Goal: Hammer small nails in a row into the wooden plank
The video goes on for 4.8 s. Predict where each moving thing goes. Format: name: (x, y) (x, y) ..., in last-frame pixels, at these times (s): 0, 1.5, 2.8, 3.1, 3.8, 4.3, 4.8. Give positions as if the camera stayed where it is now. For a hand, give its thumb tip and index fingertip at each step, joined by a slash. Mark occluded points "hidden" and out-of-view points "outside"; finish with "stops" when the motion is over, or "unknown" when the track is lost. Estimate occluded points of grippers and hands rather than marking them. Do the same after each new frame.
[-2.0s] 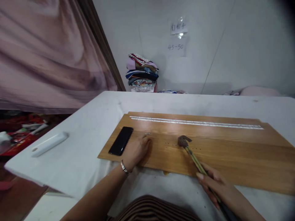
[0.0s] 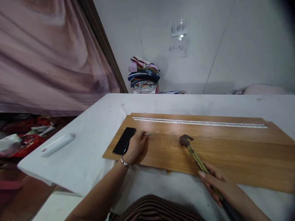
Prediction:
left hand: (146, 135)/(147, 133) (153, 144)/(154, 146) (149, 140)/(151, 141) (148, 143)/(150, 145) (149, 143)/(151, 146) (150, 142)/(152, 144) (156, 143)/(157, 144)
right hand: (197, 171)/(192, 167) (198, 170)/(194, 167) (196, 171)/(197, 176) (196, 171)/(200, 178) (196, 171)/(200, 177) (198, 169)/(199, 173) (199, 169)/(197, 169)

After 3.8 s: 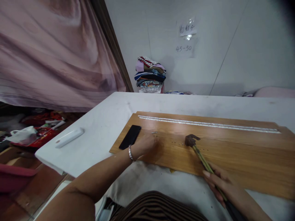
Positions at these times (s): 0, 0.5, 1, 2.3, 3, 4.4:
left hand: (154, 141)/(156, 144) (155, 140)/(156, 142) (161, 141)/(161, 143) stops
right hand: (201, 171)/(205, 177) (203, 169)/(204, 173) (204, 169)/(202, 169) (203, 170)/(204, 172) (202, 169)/(205, 171) (202, 169)/(202, 170)

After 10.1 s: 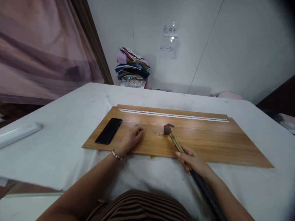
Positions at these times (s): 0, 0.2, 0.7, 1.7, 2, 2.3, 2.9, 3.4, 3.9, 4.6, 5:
left hand: (142, 131)/(143, 132) (142, 131)/(143, 132) (142, 131)/(143, 133) (142, 131)/(143, 133) (142, 132)/(143, 133) (142, 131)/(143, 133) (143, 131)/(142, 132) (142, 130)/(143, 131) (142, 131)/(143, 132) (161, 129)/(160, 133) (148, 128)/(148, 129)
right hand: (175, 152)/(180, 155) (176, 151)/(180, 154) (176, 151)/(179, 153) (177, 151)/(179, 153) (176, 151)/(177, 153) (176, 152)/(177, 153) (175, 152)/(173, 151) (176, 152)/(175, 151) (176, 152)/(177, 153) (180, 146)/(177, 142) (179, 149)/(179, 149)

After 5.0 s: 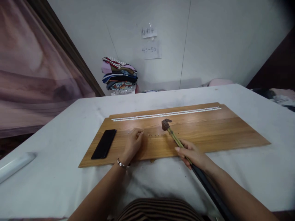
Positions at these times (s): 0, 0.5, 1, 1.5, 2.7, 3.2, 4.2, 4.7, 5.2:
left hand: (143, 133)/(144, 134) (140, 135)/(142, 137) (142, 137)/(143, 137) (142, 137)/(144, 136) (141, 136)/(143, 137) (140, 136)/(142, 137) (147, 143)/(143, 135) (145, 144)/(146, 141) (145, 144)/(146, 140)
right hand: (174, 148)/(175, 148) (172, 152)/(173, 152) (172, 151)/(174, 152) (171, 151)/(172, 151) (171, 152)/(172, 152) (171, 152)/(174, 152) (172, 152)/(172, 152) (171, 153)/(170, 153) (171, 151)/(173, 153)

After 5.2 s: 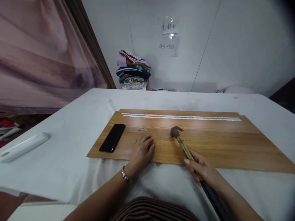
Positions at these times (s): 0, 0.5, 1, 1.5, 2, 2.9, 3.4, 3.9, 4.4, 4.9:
claw hammer with yellow-green shaft and black grip: (189, 157) (190, 157) (190, 157) (190, 158) (189, 158) (191, 157) (196, 153) (198, 152) (196, 155) (195, 157)
small metal nail: hidden hidden hidden hidden hidden hidden (168, 136) (178, 138) (177, 139) (176, 141)
left hand: (153, 145)/(154, 141) (153, 144)/(154, 141) (153, 145)/(154, 141) (146, 137)/(150, 135) (146, 133)/(145, 134) (145, 129)/(147, 131) (166, 134)/(167, 136) (176, 136)/(177, 137) (176, 138)/(176, 138) (159, 146)/(159, 146)
right hand: (183, 159)/(184, 161) (183, 159)/(183, 159) (183, 160)/(179, 156) (183, 162)/(180, 157) (184, 160)/(186, 163) (185, 159)/(186, 159) (190, 154)/(186, 149) (193, 154)/(189, 150) (190, 157)/(189, 155) (189, 160)/(192, 164)

